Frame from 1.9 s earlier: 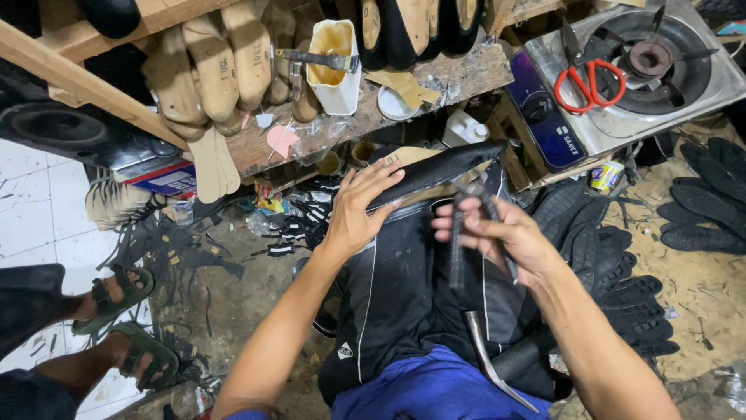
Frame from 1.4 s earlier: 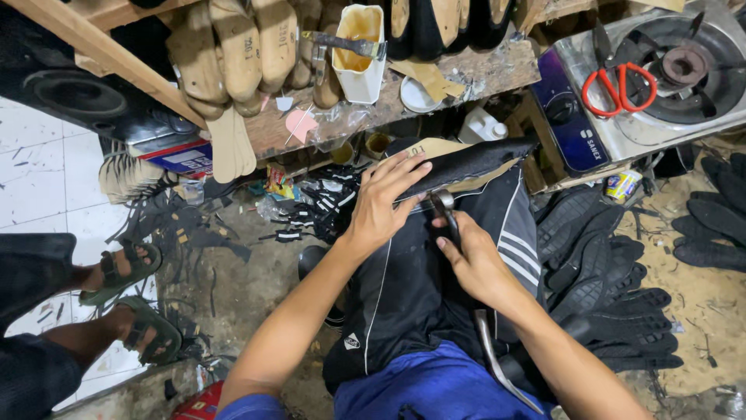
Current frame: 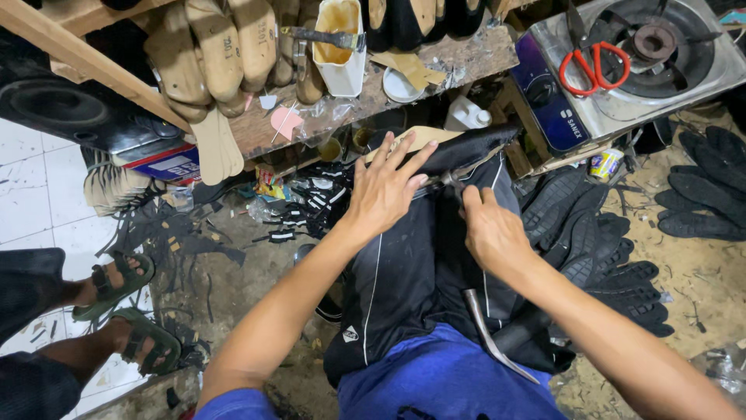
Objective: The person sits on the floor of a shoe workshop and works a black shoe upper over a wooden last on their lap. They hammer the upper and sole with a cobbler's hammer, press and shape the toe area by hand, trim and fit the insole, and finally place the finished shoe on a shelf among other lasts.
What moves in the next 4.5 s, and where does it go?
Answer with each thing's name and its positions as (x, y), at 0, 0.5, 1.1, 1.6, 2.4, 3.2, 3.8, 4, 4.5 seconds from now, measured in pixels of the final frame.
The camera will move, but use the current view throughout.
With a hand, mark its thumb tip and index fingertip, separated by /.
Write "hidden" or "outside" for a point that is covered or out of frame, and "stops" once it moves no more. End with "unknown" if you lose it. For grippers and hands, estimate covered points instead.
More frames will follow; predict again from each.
black shoe upper on wooden last: (448, 154) (451, 144) (456, 139) (465, 144) (458, 164) (452, 164) (444, 159) stops
metal lasting pincers: (466, 204) (479, 190) (490, 182) (457, 258) (445, 305) stops
black-handled cobbler's hammer: (511, 336) (511, 336) (511, 336) (511, 336) (658, 229) (549, 199) (521, 192) (473, 182) (452, 181)
left hand: (421, 180)/(432, 141) (438, 167)/(446, 120) (458, 152)/(460, 114) (475, 143)/(470, 126) (442, 190)/(468, 131) (448, 186)/(467, 131) (402, 170)/(394, 144) stops
right hand: (467, 212)/(471, 200) (489, 206)/(488, 188) (494, 192)/(498, 180) (460, 280)/(456, 263) (595, 241)/(614, 231) (501, 196)/(503, 194) (474, 199)/(476, 195) (448, 204)/(454, 191) (447, 205)/(451, 203)

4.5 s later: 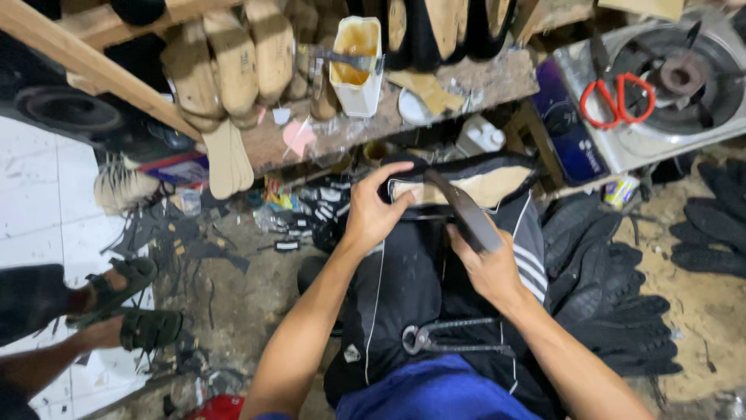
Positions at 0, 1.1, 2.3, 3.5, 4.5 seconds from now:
black shoe upper on wooden last: (459, 187) (481, 186) (467, 183) (466, 175) (459, 185)
metal lasting pincers: (450, 338) (444, 343) (474, 235) (496, 224) (468, 254)
black-handled cobbler's hammer: (469, 224) (531, 383) stops
left hand: (412, 194)/(409, 163) (513, 193)/(527, 153) (441, 208)/(447, 185) (459, 191)/(458, 164) (422, 232)/(429, 189)
right hand: (458, 234)/(463, 232) (445, 337)/(443, 314) (463, 250)/(460, 233) (480, 229)/(484, 225) (449, 255)/(450, 254)

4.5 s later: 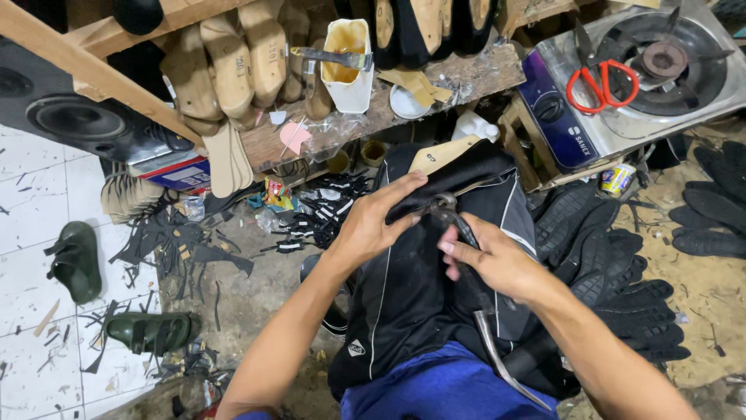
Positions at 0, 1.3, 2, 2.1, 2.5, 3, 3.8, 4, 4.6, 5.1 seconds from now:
black shoe upper on wooden last: (449, 173) (446, 173) (447, 171) (448, 170) (449, 170) (446, 171) (450, 176) (455, 173) (460, 179) (448, 195)
metal lasting pincers: (462, 240) (440, 239) (446, 238) (446, 238) (453, 235) (455, 233) (490, 226) (507, 212) (510, 205) (463, 335)
left hand: (415, 220)/(420, 178) (413, 219)/(422, 174) (413, 206)/(419, 174) (416, 203)/(419, 171) (422, 202)/(422, 170) (429, 195)/(429, 163) (445, 181)/(452, 153) (455, 180)/(468, 147) (481, 174)/(488, 142) (479, 189)/(494, 143)
right hand: (443, 242)/(445, 241) (449, 250)/(451, 237) (449, 238)/(452, 227) (449, 240)/(449, 228) (450, 240)/(457, 230) (455, 241)/(460, 228) (483, 234)/(496, 230) (499, 222)/(509, 215) (506, 214)/(509, 203) (486, 225)/(498, 196)

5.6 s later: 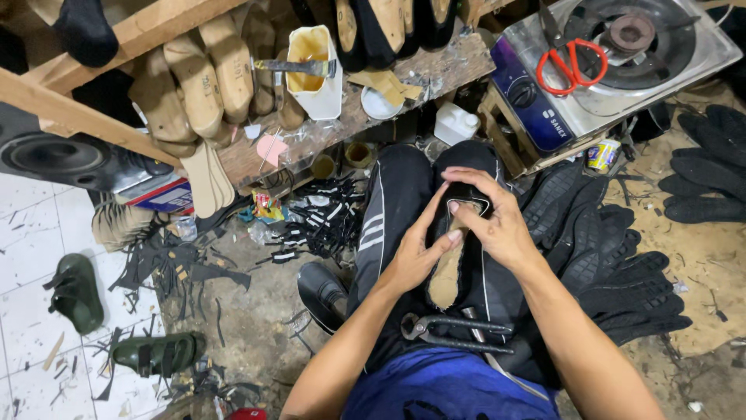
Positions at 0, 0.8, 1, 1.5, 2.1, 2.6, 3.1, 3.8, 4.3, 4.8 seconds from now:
black shoe upper on wooden last: (452, 245) (419, 228) (421, 250) (431, 243) (447, 196) (450, 192) (446, 192) (455, 188) (451, 185) (451, 194)
black-handled cobbler's hammer: (522, 357) (522, 357) (522, 357) (522, 357) (542, 370) (676, 303) (506, 212) (453, 235) (466, 230) (509, 225)
left hand: (460, 236)/(445, 184) (424, 246)/(384, 172) (413, 267)/(381, 203) (421, 248)/(394, 186) (422, 242)/(418, 187) (413, 226)/(415, 189) (413, 225)/(413, 189) (415, 225)/(410, 191) (417, 225)/(413, 189) (423, 234)/(415, 186)
right hand: (454, 209)/(449, 181) (423, 258)/(462, 186) (428, 292)/(467, 228) (438, 287)/(495, 229) (580, 367)/(543, 335) (612, 283)/(589, 253) (485, 227)/(490, 216) (455, 246)/(460, 240) (474, 240)/(475, 222) (507, 241)/(510, 223)

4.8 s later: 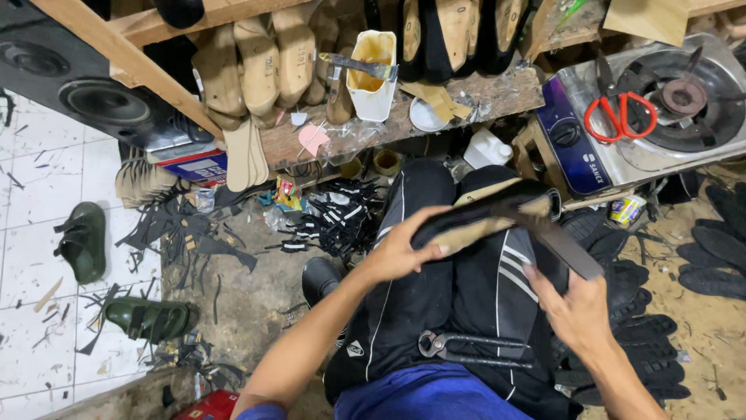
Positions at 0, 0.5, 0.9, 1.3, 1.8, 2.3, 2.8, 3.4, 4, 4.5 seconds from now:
black shoe upper on wooden last: (485, 215) (521, 219) (489, 266) (477, 268) (448, 199) (467, 190) (479, 186) (480, 187) (455, 214) (461, 213)
metal lasting pincers: (469, 349) (469, 349) (469, 349) (469, 349) (469, 349) (462, 352) (497, 301) (508, 263) (457, 363) (457, 363)
black-handled cobbler's hammer: (555, 252) (531, 368) (531, 368) (531, 368) (531, 368) (531, 368) (531, 368) (531, 368) (510, 359) (549, 369)
left hand: (450, 249)/(450, 201) (521, 248)/(528, 182) (501, 278)/(493, 209) (492, 276)/(473, 203) (458, 232)/(436, 159) (468, 225)/(477, 165) (476, 224)/(488, 162) (467, 219)/(479, 155) (502, 212)/(524, 171) (495, 232)/(513, 196)
right hand: (530, 272)/(536, 255) (566, 294)/(566, 280) (516, 229)/(521, 198) (497, 225)/(497, 193) (454, 314)/(462, 297) (449, 366)/(450, 351) (465, 316)/(467, 298) (481, 267)/(485, 254) (479, 351)/(496, 338) (551, 257)/(546, 244)

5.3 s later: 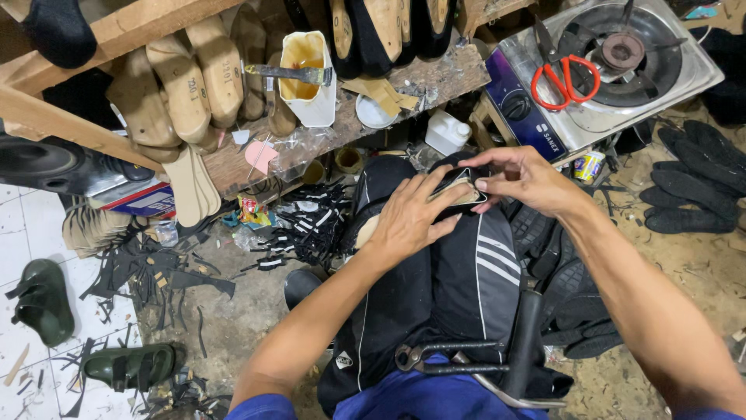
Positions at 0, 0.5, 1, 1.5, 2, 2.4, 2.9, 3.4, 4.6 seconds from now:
black shoe upper on wooden last: (422, 208) (425, 214) (449, 212) (430, 238) (432, 250) (440, 250) stops
metal lasting pincers: (445, 358) (445, 358) (445, 358) (445, 357) (487, 285) (487, 260) (488, 241) (492, 222) (499, 239)
left hand: (455, 220)/(464, 182) (460, 222)/(455, 167) (480, 227)/(486, 184) (430, 220)/(423, 163) (425, 179)/(445, 198) (438, 173)/(452, 201) (444, 165)/(450, 192) (447, 160)/(445, 185) (445, 166)/(450, 192)
right hand: (479, 184)/(463, 166) (476, 197)/(492, 172) (513, 243)/(517, 237) (446, 361)/(455, 348) (477, 306)/(472, 296) (471, 279)/(485, 282) (474, 250)/(486, 246) (507, 239)/(510, 231) (489, 258)/(493, 257)

